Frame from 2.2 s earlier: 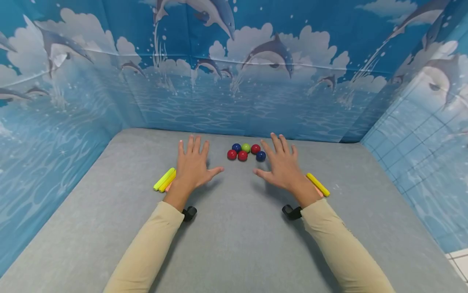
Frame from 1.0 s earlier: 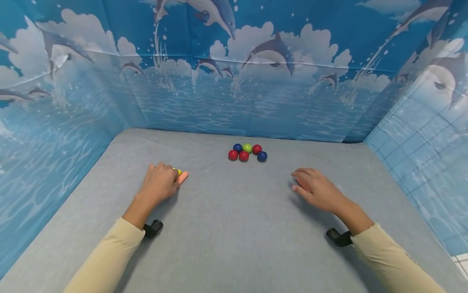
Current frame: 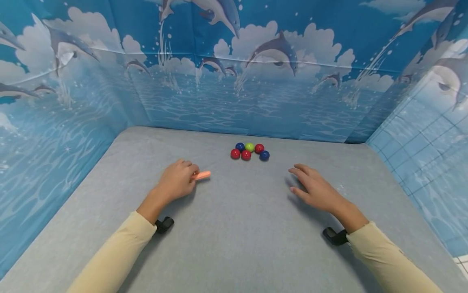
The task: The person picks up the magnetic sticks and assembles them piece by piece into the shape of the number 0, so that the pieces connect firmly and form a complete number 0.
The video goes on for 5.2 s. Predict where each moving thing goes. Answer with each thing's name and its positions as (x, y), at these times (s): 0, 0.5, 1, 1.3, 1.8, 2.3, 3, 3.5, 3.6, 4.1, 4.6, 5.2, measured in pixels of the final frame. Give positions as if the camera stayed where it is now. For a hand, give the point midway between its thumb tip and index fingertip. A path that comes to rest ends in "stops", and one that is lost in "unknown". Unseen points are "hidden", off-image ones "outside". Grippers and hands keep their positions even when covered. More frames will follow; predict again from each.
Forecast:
peach magnetic stick: (200, 176) (226, 167) (239, 167) (243, 167) (243, 167) (243, 166) (242, 164) (240, 163) (241, 163) (242, 158) stops
left hand: (202, 177) (230, 167) (244, 167) (246, 168) (246, 168) (246, 168) (243, 167) (241, 165) (241, 165) (243, 160) stops
right hand: (296, 180) (288, 178) (279, 171) (277, 160) (271, 159) stops

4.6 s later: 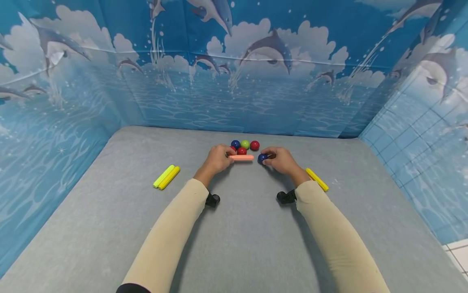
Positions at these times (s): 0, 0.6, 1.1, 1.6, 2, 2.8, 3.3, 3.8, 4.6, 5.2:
red magnetic ball: (233, 150) (233, 150) (233, 150) (233, 150) (233, 150) (224, 152) (220, 152) (211, 151) (218, 155) (220, 154)
left hand: (242, 158) (242, 157) (245, 158) (236, 152) (235, 149) (232, 150) (229, 151) (219, 150) (227, 154) (229, 154)

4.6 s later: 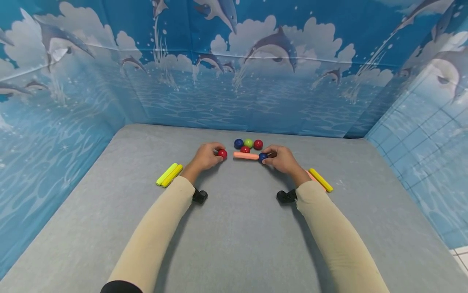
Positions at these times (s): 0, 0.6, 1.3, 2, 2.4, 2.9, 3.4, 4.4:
left hand: (231, 154) (233, 154) (235, 154) (235, 153) (235, 153) (235, 153) (220, 147) (178, 167)

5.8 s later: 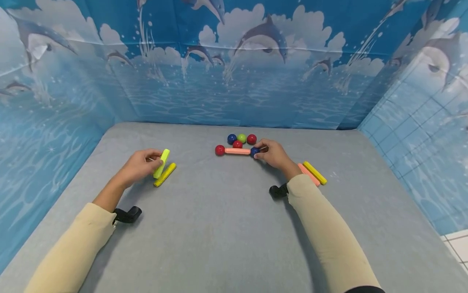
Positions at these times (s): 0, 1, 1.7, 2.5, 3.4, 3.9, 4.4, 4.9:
lime green magnetic stick: (162, 164) (195, 171) (215, 164) (219, 162) stops
left hand: (171, 159) (203, 161) (224, 156) (227, 155) (225, 147) (228, 146) stops

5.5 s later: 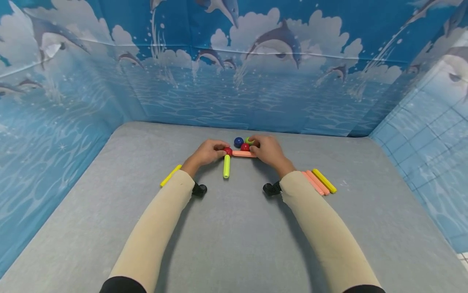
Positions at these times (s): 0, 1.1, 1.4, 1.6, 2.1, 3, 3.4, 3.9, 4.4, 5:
red magnetic ball: (245, 147) (248, 154) (249, 169) (250, 170) (244, 182) (237, 188) (232, 187) (229, 186) (228, 185) (225, 183)
right hand: (257, 145) (253, 154) (254, 170) (253, 172) (247, 184) (243, 188) (239, 187) (237, 186) (236, 185) (234, 184)

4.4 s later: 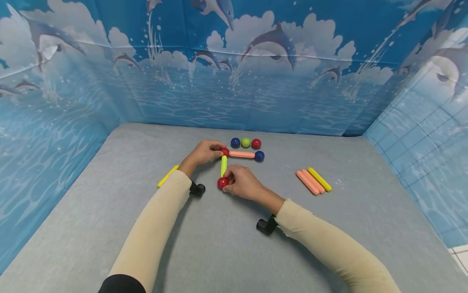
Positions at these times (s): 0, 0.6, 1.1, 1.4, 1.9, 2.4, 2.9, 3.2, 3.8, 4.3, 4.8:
yellow magnetic stick: (168, 176) (168, 176) (168, 176) (168, 176) (168, 176) (168, 176) (168, 176) (169, 176) (171, 179) (171, 183) (196, 189)
left hand: (232, 150) (232, 149) (232, 148) (232, 148) (214, 149) (189, 157) (178, 166) (180, 168) (182, 173) (185, 176) (207, 181)
right hand: (231, 185) (230, 183) (230, 182) (234, 180) (251, 174) (246, 161) (235, 151) (234, 151) stops

